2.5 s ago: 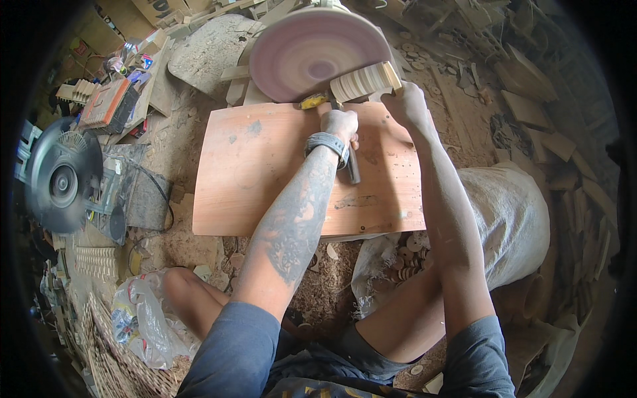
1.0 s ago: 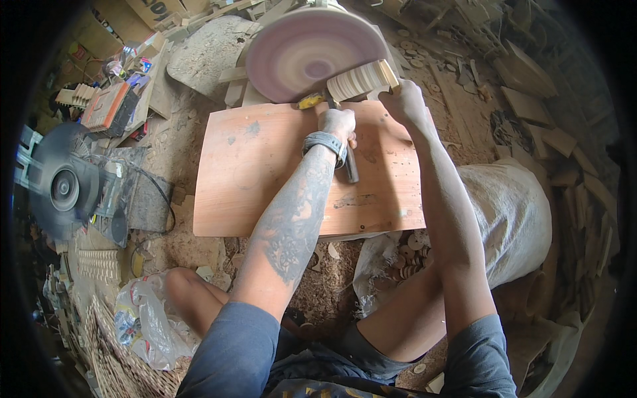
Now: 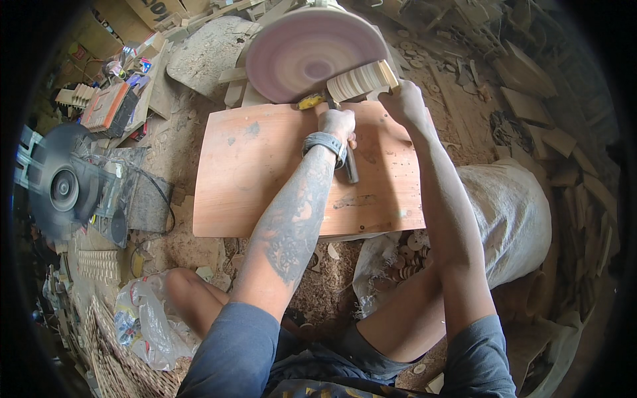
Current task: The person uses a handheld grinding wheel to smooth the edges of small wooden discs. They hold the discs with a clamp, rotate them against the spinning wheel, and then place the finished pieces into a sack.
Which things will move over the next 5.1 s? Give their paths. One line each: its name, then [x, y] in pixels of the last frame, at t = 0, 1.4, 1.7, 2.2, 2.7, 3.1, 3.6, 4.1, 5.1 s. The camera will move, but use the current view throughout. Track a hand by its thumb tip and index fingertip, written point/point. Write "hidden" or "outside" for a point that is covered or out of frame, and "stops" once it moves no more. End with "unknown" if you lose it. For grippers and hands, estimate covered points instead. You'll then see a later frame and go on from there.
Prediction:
metal spindle clamp with yellow grip: [331, 103] [332, 103] [332, 103] [332, 104] [298, 121] [283, 115] [342, 106] stops
stack of pale smooth wooden discs: [355, 82] [356, 82] [355, 81] [356, 82] [331, 94] [342, 94] [372, 89] [369, 86] [368, 83]
flat wooden stick: [389, 76] [390, 76] [389, 76] [391, 76] [378, 98] [396, 116] [409, 95] [403, 82] [402, 78]
left hand: [349, 114]/[351, 119] [349, 114]/[350, 119] [350, 114]/[350, 119] [351, 113]/[350, 119] [327, 123]/[320, 140] [310, 124]/[300, 136] [361, 113]/[355, 128] [363, 112]/[362, 123] [360, 111]/[362, 120]
right hand: [385, 94]/[386, 90] [386, 94]/[385, 90] [385, 94]/[385, 90] [385, 95]/[386, 91] [366, 110]/[370, 110] [367, 119]/[367, 125] [398, 110]/[404, 110] [396, 97]/[401, 99] [395, 96]/[402, 100]

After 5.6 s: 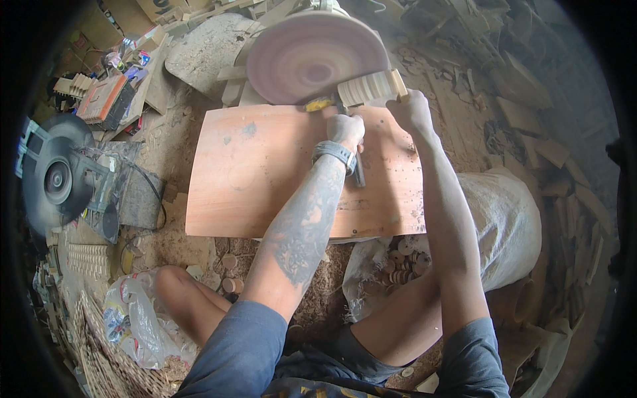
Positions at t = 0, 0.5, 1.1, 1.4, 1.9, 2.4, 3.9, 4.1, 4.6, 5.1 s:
metal spindle clamp with yellow grip: [340, 107] [341, 108] [337, 113] [308, 120] [263, 166] [117, 276] [221, 218] [225, 219] [229, 218] [202, 197]
stack of pale smooth wooden discs: [366, 89] [365, 89] [364, 95] [348, 102] [318, 140] [110, 229] hidden hidden hidden hidden
flat wooden stick: [400, 86] [399, 85] [397, 94] [395, 112] [375, 153] [411, 182] [215, 194] [218, 193] [222, 190] [210, 189]
left hand: [355, 117]/[359, 126] [356, 118]/[360, 127] [354, 119]/[352, 128] [327, 129]/[321, 143] [292, 179]/[286, 190] [127, 265]/[137, 281] [192, 172]/[206, 174] [198, 171]/[209, 170] [202, 172]/[212, 162] [205, 176]/[212, 192]
right hand: [393, 103]/[398, 105] [392, 102]/[397, 105] [393, 106]/[397, 108] [375, 120]/[378, 123] [342, 160]/[344, 162] [396, 155]/[400, 166] [281, 270]/[269, 263] [276, 268]/[267, 258] [264, 302]/[254, 292] [224, 287]/[218, 280]

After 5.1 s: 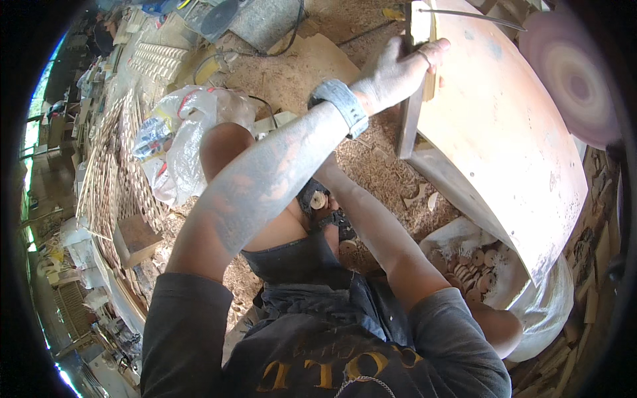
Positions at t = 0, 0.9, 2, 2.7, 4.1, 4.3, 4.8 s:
metal spindle clamp with yellow grip: [412, 60] [417, 73] [410, 117] [412, 114] [426, 70] [485, 144] [507, 161]
flat wooden stick: [431, 62] [435, 62] [429, 90] [430, 83] [438, 103] [456, 132] [490, 210]
stack of rough brown wooden discs: hidden hidden hidden [310, 203] [559, 246] [563, 238] [569, 251]
left hand: [443, 46]/[428, 66] [447, 49]/[439, 68] [439, 31]/[440, 44] [440, 37]/[445, 48] [457, 80]/[442, 91] [495, 175]/[473, 184] [519, 188]/[498, 192]
right hand: [306, 154]/[303, 143] [333, 164]/[328, 156] [334, 197]/[335, 186] [312, 216]/[314, 189] [576, 273]/[569, 203] [560, 239]/[575, 226] [554, 253]/[584, 244]

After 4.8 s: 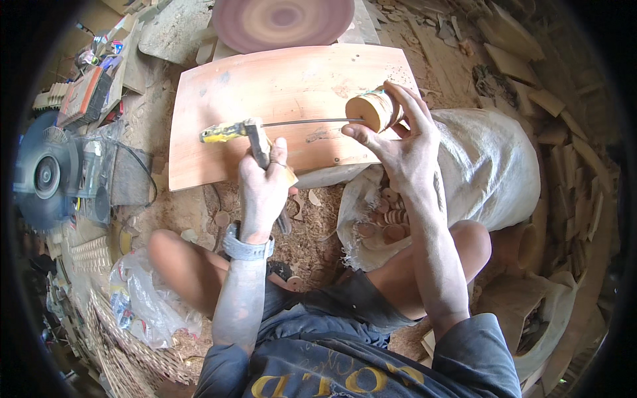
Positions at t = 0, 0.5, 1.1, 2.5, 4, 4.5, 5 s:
metal spindle clamp with yellow grip: [257, 139] [269, 139] [272, 148] [269, 151] [263, 143] stops
flat wooden stick: [286, 173] [253, 120] [280, 144] [286, 155] [269, 141] stops
stack of rough brown wooden discs: [373, 110] [382, 103] [369, 95] [356, 103] stops
left hand: [281, 140]/[282, 157] [294, 139]/[285, 155] [303, 139]/[305, 145] [299, 146]/[299, 150] [291, 140]/[294, 159] [290, 144]/[291, 162] [286, 143]/[287, 156]
right hand: [350, 132]/[389, 86] [352, 122]/[397, 81] [400, 97]/[408, 84] [377, 111]/[379, 69] [382, 101]/[392, 76] [383, 95]/[387, 81] [390, 97]/[387, 82]

